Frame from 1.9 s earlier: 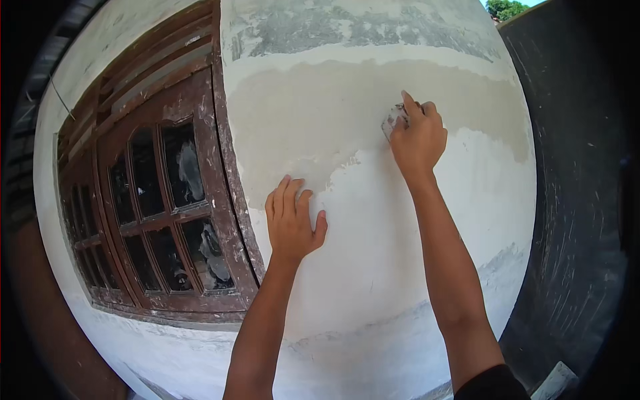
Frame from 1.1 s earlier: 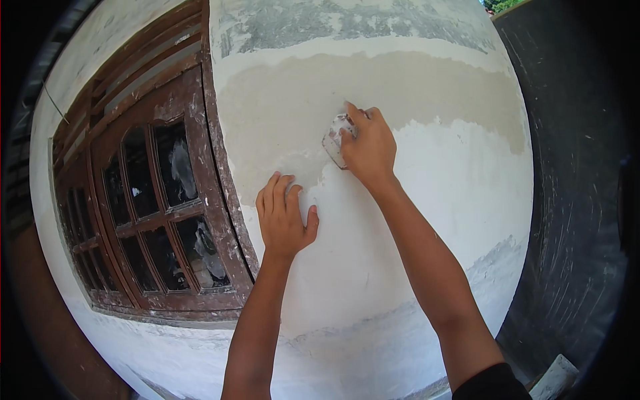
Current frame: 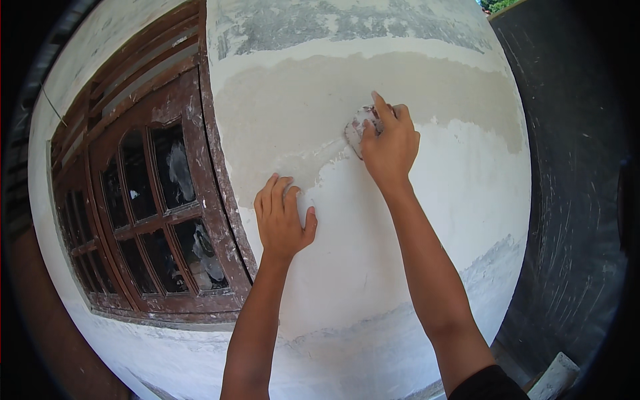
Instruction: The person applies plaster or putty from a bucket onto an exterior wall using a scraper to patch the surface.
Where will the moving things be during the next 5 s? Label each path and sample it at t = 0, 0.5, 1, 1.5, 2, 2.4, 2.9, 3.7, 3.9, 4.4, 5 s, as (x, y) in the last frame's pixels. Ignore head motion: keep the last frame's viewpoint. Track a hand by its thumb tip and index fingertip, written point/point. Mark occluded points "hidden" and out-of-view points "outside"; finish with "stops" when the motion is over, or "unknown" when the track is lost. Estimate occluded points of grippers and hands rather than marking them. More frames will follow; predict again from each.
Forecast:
plaster-stained reddish scraper: (362, 130) (362, 131) (325, 160) (365, 139) (336, 144) (382, 124) (349, 143) (393, 123) (403, 140) (446, 175) (534, 211)
right hand: (369, 133)/(371, 105) (366, 127)/(373, 100) (346, 144)/(348, 117) (368, 138)/(377, 111) (343, 138)/(343, 111) (379, 120)/(387, 98) (361, 134)/(366, 108) (386, 120)/(393, 99) (415, 130)/(418, 109) (464, 167)/(458, 142) (547, 202)/(542, 183)

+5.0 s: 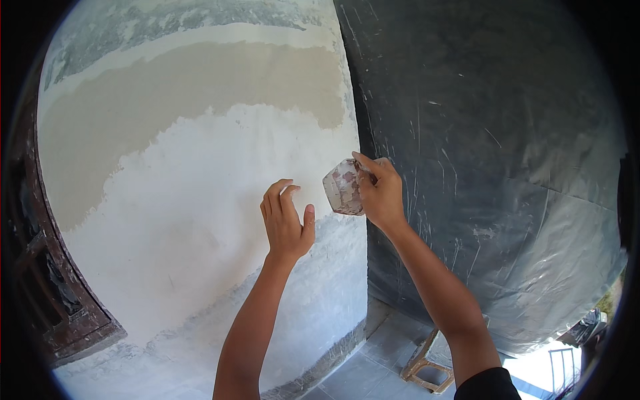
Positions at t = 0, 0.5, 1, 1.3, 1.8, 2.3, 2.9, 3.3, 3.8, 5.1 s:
plaster-stained reddish scraper: (346, 186) (437, 221) (488, 273) (495, 295) (470, 335) (453, 363) (452, 343) (443, 341) (442, 343) (445, 354)
left hand: (311, 204)/(296, 187) (412, 224)/(403, 208) (465, 268)/(463, 255) (474, 293)/(474, 283) (451, 337)/(451, 328) (429, 366)/(428, 363) (418, 374)/(420, 380) (408, 366)/(413, 376) (411, 364)/(415, 376) (415, 365)/(418, 375)
right hand: (363, 174)/(355, 155) (455, 217)/(450, 195) (501, 270)/(506, 254) (505, 292)/(507, 283) (478, 334)/(479, 329) (460, 362)/(460, 360) (455, 345)/(455, 336) (448, 342)/(445, 333) (446, 344)/(444, 336) (449, 354)/(450, 344)

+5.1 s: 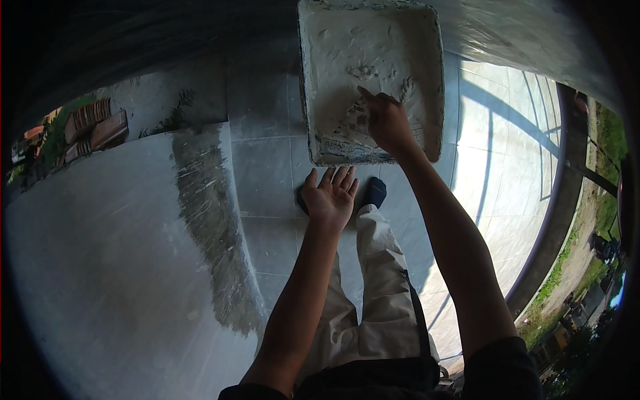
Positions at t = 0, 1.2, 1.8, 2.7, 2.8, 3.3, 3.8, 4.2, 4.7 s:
plaster-stained reddish scraper: (361, 115) (331, 120) (328, 137) (333, 144) (334, 145) (337, 141) (326, 124) (301, 118) (98, 233)
left hand: (313, 170)/(333, 167) (304, 167)/(327, 158) (302, 166)/(329, 156) (297, 165)/(330, 156) (297, 165)/(330, 156) (296, 164)/(329, 156) (273, 162)/(299, 153) (221, 167)/(247, 140) (113, 257)/(126, 189)
right hand: (372, 112)/(360, 87) (340, 117)/(331, 92) (335, 124)/(326, 114) (330, 135)/(323, 128) (330, 132)/(324, 128) (332, 123)/(326, 117) (334, 106)/(326, 99) (328, 112)/(310, 102) (114, 223)/(86, 187)

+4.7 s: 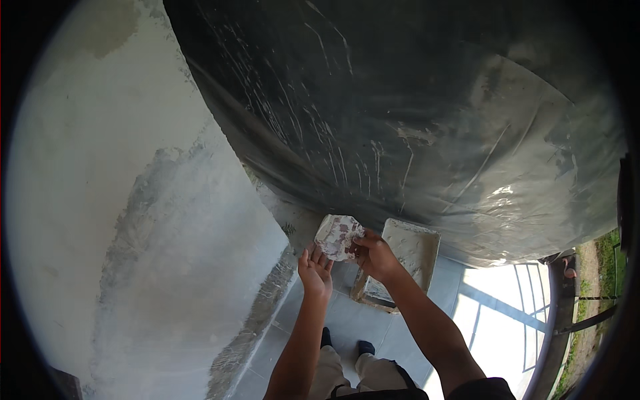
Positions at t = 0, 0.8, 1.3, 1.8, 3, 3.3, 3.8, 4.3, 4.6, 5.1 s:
plaster-stained reddish scraper: (339, 237) (96, 258) hidden hidden hidden hidden hidden hidden hidden hidden
left hand: (302, 248)/(312, 240) (76, 309)/(82, 278) unknown
right hand: (355, 238)/(346, 229) (108, 260)/(97, 240) unknown

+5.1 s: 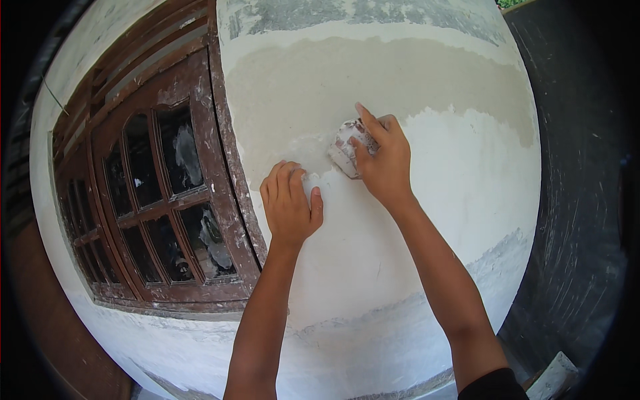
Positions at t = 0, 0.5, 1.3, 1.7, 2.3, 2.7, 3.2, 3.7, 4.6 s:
plaster-stained reddish scraper: (351, 147) (400, 123) (370, 137) (394, 127) (376, 134) (341, 155) (396, 134) (370, 135) (383, 147)
right hand: (360, 145)/(357, 114) (389, 124)/(396, 94) (379, 134)/(381, 104) (391, 129)/(395, 99) (379, 134)/(380, 104) (362, 143)/(362, 112) (393, 136)/(398, 106) (372, 137)/(373, 106) (386, 161)/(381, 148)

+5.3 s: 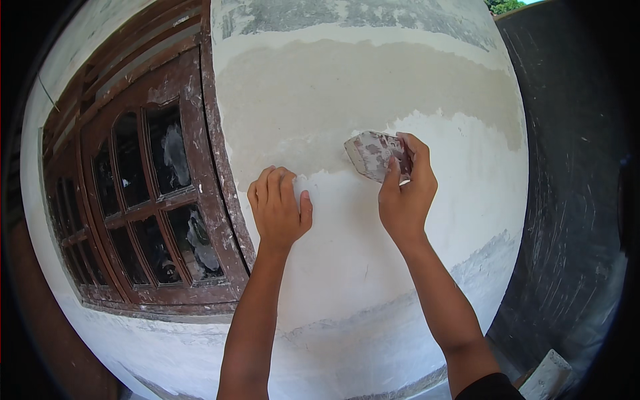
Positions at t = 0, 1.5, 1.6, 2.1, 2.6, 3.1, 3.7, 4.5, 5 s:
plaster-stained reddish scraper: (377, 156) (391, 125) (378, 128) (397, 126) (343, 139) (429, 152) (517, 194) (590, 272) hidden
left hand: (303, 193)/(292, 173) (304, 192)/(293, 173) (304, 192)/(292, 174) (304, 192)/(294, 172) (302, 196)/(299, 179) (342, 202)/(349, 186) (491, 225)/(494, 202) (572, 277)/(576, 258) (595, 304)/(599, 291)
right hand: (389, 162)/(392, 140) (401, 130)/(405, 121) (393, 134)/(396, 125) (400, 132)/(405, 123) (372, 142)/(372, 133) (449, 150)/(452, 145) (531, 192)/(536, 191) (599, 274)/(601, 270) unknown

